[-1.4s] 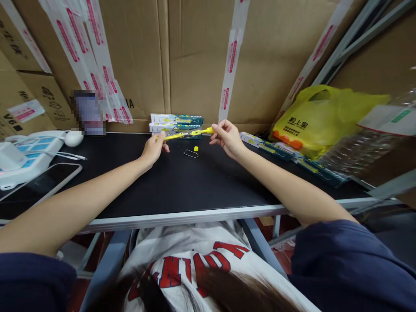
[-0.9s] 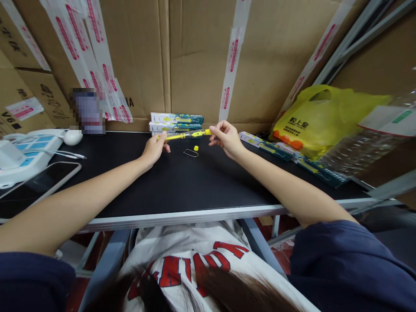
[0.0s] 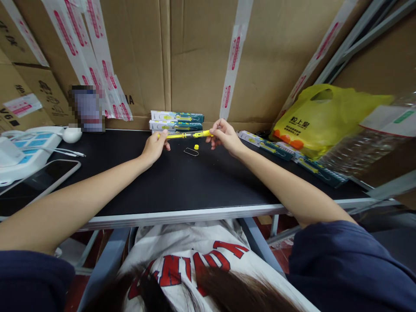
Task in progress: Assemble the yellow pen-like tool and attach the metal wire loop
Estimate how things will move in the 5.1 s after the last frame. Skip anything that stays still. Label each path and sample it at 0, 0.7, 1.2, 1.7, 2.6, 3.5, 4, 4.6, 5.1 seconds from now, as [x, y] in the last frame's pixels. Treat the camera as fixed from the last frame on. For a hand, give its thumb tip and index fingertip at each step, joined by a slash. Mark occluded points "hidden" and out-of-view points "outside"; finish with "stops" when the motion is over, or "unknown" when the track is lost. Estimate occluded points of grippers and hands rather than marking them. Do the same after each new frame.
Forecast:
right hand: [207, 128]/[215, 129] [209, 125]/[213, 133] [206, 131]/[212, 128] [209, 127]/[214, 125] [208, 134]/[211, 128] [208, 127]/[211, 129] [203, 139]/[207, 130] stops

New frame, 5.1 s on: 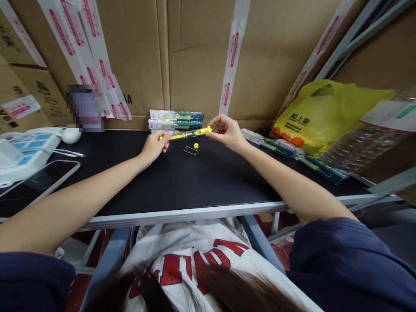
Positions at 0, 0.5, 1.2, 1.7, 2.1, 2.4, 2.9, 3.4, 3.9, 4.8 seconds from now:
small yellow cap: [196, 146] [196, 146] [196, 146] [196, 145] [213, 125] [210, 130] [211, 133] [210, 130] [211, 130] [194, 166]
right hand: [206, 137]/[211, 127] [202, 139]/[209, 130] [204, 138]/[208, 126] [195, 149]/[192, 146] [212, 125]/[215, 123] [208, 130]/[212, 127] [207, 127]/[211, 129] [206, 133]/[210, 128] [208, 131]/[211, 130] [190, 171]/[192, 169]

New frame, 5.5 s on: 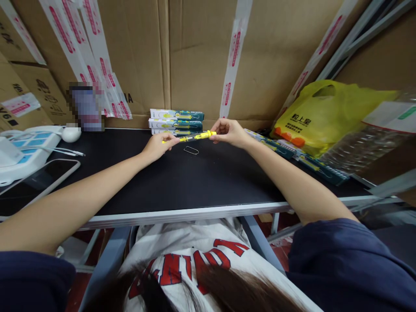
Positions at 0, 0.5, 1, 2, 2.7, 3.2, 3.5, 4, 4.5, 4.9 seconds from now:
right hand: [209, 140]/[213, 133] [210, 138]/[216, 132] [211, 133]/[214, 134] [208, 127]/[214, 138] [208, 127]/[214, 137] [209, 123]/[216, 139] [208, 126]/[214, 138] [209, 123]/[214, 138] [208, 126]/[213, 135] [208, 127]/[214, 135]

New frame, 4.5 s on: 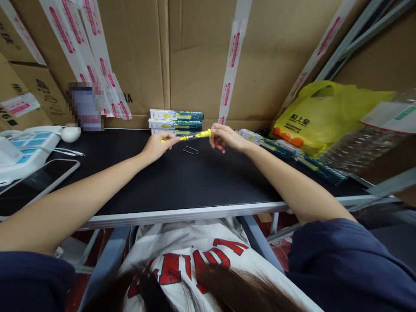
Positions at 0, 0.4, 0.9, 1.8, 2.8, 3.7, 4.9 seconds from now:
left hand: [179, 139]/[176, 144] [179, 140]/[176, 144] [180, 139]/[176, 144] [170, 127]/[167, 136] [172, 132]/[166, 135] [169, 127]/[164, 132] [170, 128]/[165, 133]
right hand: [207, 127]/[213, 136] [208, 128]/[213, 135] [208, 125]/[213, 137] [203, 142]/[210, 133] [200, 143]/[205, 137] [204, 137]/[209, 131] [203, 138]/[204, 132]

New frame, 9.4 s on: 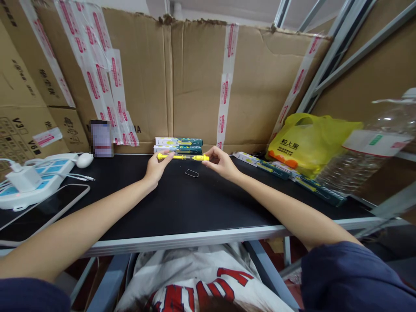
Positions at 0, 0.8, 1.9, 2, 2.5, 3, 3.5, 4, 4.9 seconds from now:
yellow pen-like tool: [183, 157] [185, 156] [186, 155] [190, 154] [198, 154] [200, 155] [191, 156] stops
small yellow cap: [207, 159] [209, 157] [210, 154] [213, 151] [220, 144] [220, 144] [214, 150] stops
left hand: [173, 154]/[169, 151] [175, 154]/[168, 157] [176, 154]/[171, 156] [175, 154]/[175, 158] [178, 162]/[178, 159] [183, 166]/[180, 162] [175, 159]/[172, 158] [171, 158]/[170, 154] [172, 157]/[171, 160]
right hand: [202, 163]/[206, 158] [203, 161]/[206, 155] [205, 158]/[209, 153] [207, 154]/[210, 151] [216, 144]/[218, 146] [216, 143]/[220, 146] [208, 154]/[213, 149] [206, 157]/[212, 152] [207, 158]/[212, 152]

